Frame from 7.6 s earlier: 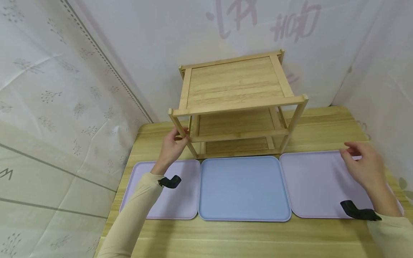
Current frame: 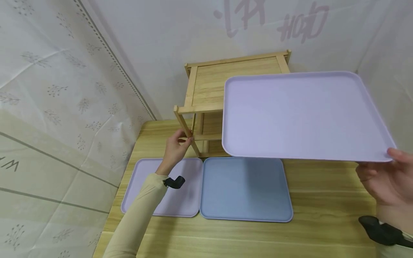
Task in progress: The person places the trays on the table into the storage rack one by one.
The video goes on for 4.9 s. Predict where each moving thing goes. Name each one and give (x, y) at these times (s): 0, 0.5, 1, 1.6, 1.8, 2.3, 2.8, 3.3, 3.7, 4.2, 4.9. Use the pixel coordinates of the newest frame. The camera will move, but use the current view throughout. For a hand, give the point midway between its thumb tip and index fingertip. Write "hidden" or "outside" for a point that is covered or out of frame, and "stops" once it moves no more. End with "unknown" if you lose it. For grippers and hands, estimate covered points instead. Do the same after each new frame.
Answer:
lavender plastic tray: hidden (270, 109) (253, 105) (246, 97) (246, 97) (246, 96) (243, 91) (240, 84) (239, 80) stops

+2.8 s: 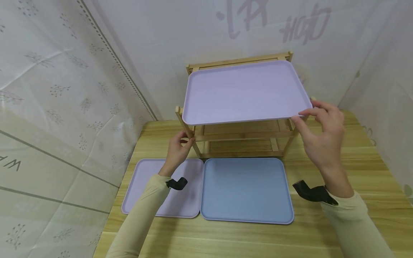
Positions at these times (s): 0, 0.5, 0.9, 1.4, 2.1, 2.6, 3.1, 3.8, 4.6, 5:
lavender plastic tray: (244, 92) (242, 86) (240, 81) stops
right hand: (294, 118) (288, 108) (285, 103) (283, 100) (282, 98) (282, 99) (296, 96) (315, 128) (284, 186) (284, 197)

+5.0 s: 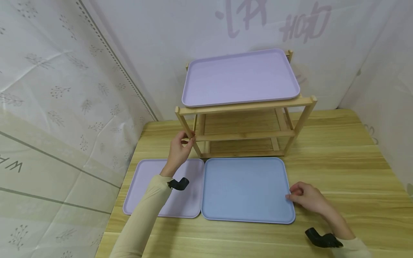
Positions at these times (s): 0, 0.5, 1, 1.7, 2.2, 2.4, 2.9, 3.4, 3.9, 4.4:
right hand: (285, 195) (286, 204) (287, 206) (288, 206) (287, 205) (286, 205) (284, 205) (283, 204) (286, 204) (289, 203)

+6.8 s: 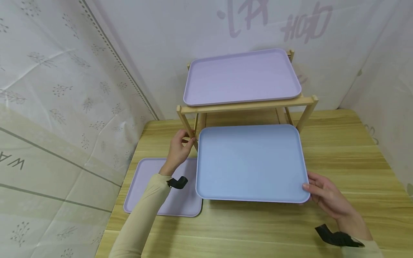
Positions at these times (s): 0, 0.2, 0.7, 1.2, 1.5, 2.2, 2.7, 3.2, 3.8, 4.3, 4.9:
blue plastic tray: (250, 163) (250, 159) (247, 150) (245, 142) (245, 137) (244, 132) (244, 132) (244, 132) (243, 126) (243, 122) (243, 119)
right hand: (296, 180) (295, 176) (291, 167) (288, 157) (287, 153) (286, 145) (284, 156) (282, 163) (280, 154) (278, 147) (277, 141)

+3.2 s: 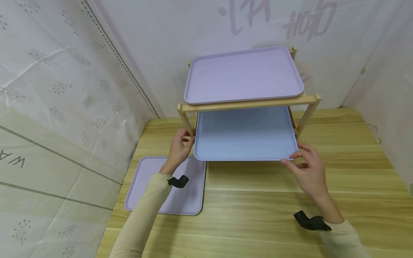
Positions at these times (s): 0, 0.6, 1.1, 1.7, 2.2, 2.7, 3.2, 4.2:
blue plastic tray: (245, 131) (245, 125) (244, 121) (244, 118) (243, 116) stops
right hand: (283, 162) (282, 153) (280, 146) (278, 140) (277, 137) (276, 134) (275, 132) (275, 130)

